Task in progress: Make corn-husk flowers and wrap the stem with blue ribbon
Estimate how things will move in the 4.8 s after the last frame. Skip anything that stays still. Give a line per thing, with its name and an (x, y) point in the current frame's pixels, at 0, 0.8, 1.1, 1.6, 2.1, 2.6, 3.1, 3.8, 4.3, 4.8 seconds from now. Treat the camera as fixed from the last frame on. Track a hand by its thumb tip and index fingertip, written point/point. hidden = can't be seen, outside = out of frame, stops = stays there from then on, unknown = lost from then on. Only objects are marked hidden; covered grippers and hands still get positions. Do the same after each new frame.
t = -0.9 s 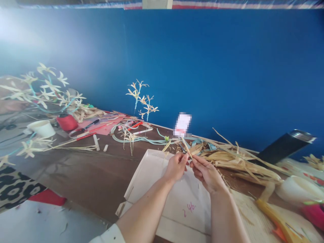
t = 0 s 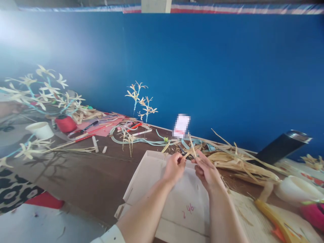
black-handled scissors: hidden hidden hidden hidden hidden hidden (191, 157) (193, 157) (194, 156) (199, 151)
long thin corn-husk strip: (193, 147) (182, 149) (194, 147) (200, 147) (196, 152) hidden hidden hidden hidden hidden
left hand: (184, 158)/(184, 163) (183, 158)/(185, 162) (183, 158)/(183, 162) (182, 158)/(182, 162) (179, 154)/(180, 160) stops
right hand: (196, 157)/(195, 150) (189, 161)/(184, 156) (198, 158)/(196, 152) (202, 158)/(201, 154) (201, 154)/(200, 150) (186, 156)/(186, 153) (193, 152)/(192, 151) (194, 155)/(193, 154) (199, 159)/(192, 153) (196, 151)/(197, 146)

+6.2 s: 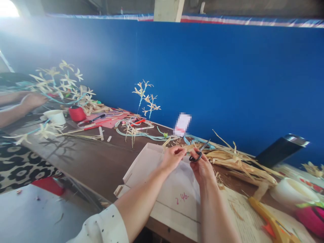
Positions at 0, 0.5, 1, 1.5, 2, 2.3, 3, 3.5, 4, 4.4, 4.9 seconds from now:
corn-husk petal piece: (188, 148) (189, 149) (180, 140) (180, 140) (181, 140) (181, 139) (180, 141) (181, 142) (185, 148) (190, 149) (192, 149)
black-handled scissors: (199, 153) (199, 153) (184, 155) (184, 154) (185, 154) (185, 154) (185, 153) (187, 153) (197, 150) (204, 152) (207, 152)
left hand: (187, 150)/(186, 152) (189, 155)/(187, 154) (179, 143)/(180, 143) (179, 143)/(180, 144) (180, 143)/(180, 144) (179, 144)/(180, 144) (178, 143)/(179, 143) (179, 144)/(181, 143) (182, 145)/(183, 144) (185, 148)/(186, 145) (189, 151)/(188, 145)
right hand: (192, 152)/(194, 149) (193, 151)/(194, 147) (182, 156)/(179, 151) (182, 156)/(179, 150) (182, 156)/(179, 151) (182, 156)/(180, 150) (183, 156)/(180, 150) (185, 155)/(182, 150) (190, 152)/(192, 144) (195, 152)/(199, 145) (198, 151)/(201, 146)

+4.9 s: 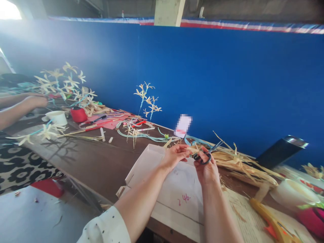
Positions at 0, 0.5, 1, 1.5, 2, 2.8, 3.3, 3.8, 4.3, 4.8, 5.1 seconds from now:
corn-husk petal piece: (193, 151) (192, 150) (191, 150) (191, 150) (188, 150) (183, 144) (183, 143) (179, 143) stops
black-handled scissors: (208, 153) (206, 153) (204, 154) (204, 154) (196, 152) (188, 156) (188, 156) (185, 157) stops
left hand: (191, 152)/(189, 146) (190, 151)/(189, 146) (191, 152)/(187, 144) (192, 153)/(188, 152) (187, 147)/(186, 149) (184, 145)/(185, 147) (184, 145)/(184, 146) (180, 142)/(180, 144) stops
right hand: (200, 152)/(203, 147) (198, 152)/(200, 148) (198, 153)/(199, 148) (197, 152)/(199, 147) (189, 155)/(191, 148) (185, 158)/(183, 152) (186, 158)/(184, 152) (182, 160)/(180, 155) (180, 161)/(178, 155) stops

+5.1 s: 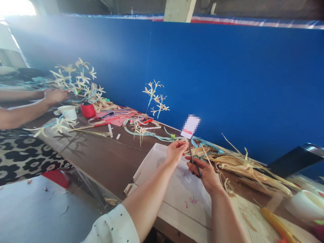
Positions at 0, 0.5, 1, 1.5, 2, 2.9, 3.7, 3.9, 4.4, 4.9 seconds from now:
corn-husk petal piece: (187, 144) (187, 144) (187, 145) (187, 145) (188, 145) (189, 145) (199, 152) (201, 153) (202, 157) (203, 159)
black-handled scissors: (192, 161) (193, 160) (192, 160) (192, 160) (193, 159) (194, 160) (213, 156) (213, 156) (214, 157) (218, 157)
left hand: (188, 144)/(187, 145) (188, 144)/(185, 144) (187, 144)/(186, 145) (188, 144)/(186, 145) (188, 145)/(188, 146) (191, 146)/(189, 148) (201, 154)/(196, 154) (202, 156)/(197, 155) (204, 161)/(200, 159) (202, 161)/(203, 161)
right hand: (188, 163)/(186, 156) (188, 163)/(187, 156) (188, 163)/(187, 158) (188, 163)/(186, 160) (190, 162)/(187, 157) (189, 162)/(188, 157) (205, 155)/(208, 148) (205, 155)/(208, 149) (206, 156)/(208, 150) (210, 156)/(212, 150)

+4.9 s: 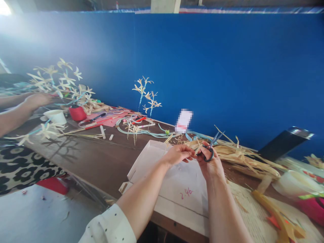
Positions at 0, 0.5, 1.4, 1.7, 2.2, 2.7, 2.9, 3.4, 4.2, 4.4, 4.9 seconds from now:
corn-husk petal piece: (195, 151) (194, 149) (191, 145) (188, 146) (185, 141) (183, 140) stops
black-handled scissors: (210, 148) (207, 148) (200, 148) (198, 149) (190, 152) stops
left hand: (194, 153)/(195, 153) (195, 152)/(192, 154) (189, 144)/(187, 146) (189, 144)/(186, 145) (185, 142)/(186, 144) (182, 141)/(183, 143) stops
right hand: (201, 147)/(203, 142) (199, 147)/(201, 142) (192, 150)/(194, 143) (190, 150)/(192, 143) (186, 154)/(185, 149) (184, 155)/(182, 150) stops

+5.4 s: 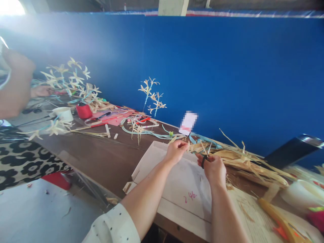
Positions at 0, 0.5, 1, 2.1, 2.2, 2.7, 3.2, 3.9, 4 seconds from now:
corn-husk petal piece: (188, 144) (188, 146) (179, 137) (195, 147) (196, 149) (193, 148) (193, 150) (192, 150) (195, 149)
black-handled scissors: (207, 157) (215, 153) (212, 160) hidden hidden hidden hidden hidden hidden
short corn-husk strip: (172, 141) (172, 141) (172, 141) (172, 141) (172, 141) (172, 141) (172, 141) (174, 140) (181, 141)
left hand: (189, 144)/(189, 147) (190, 146)/(188, 149) (179, 136)/(179, 138) (195, 147)/(194, 149) (195, 147)/(194, 149) (187, 141)/(188, 141) (167, 146)/(167, 148) (175, 149)/(174, 150) (180, 144)/(179, 146)
right hand: (198, 155)/(204, 160) (207, 156)/(212, 158) (218, 163)/(219, 159) (209, 149)/(209, 145) (201, 150)/(199, 146) (197, 151)/(197, 152) (192, 156)/(192, 157) (191, 155)/(190, 157) (195, 154)/(193, 155)

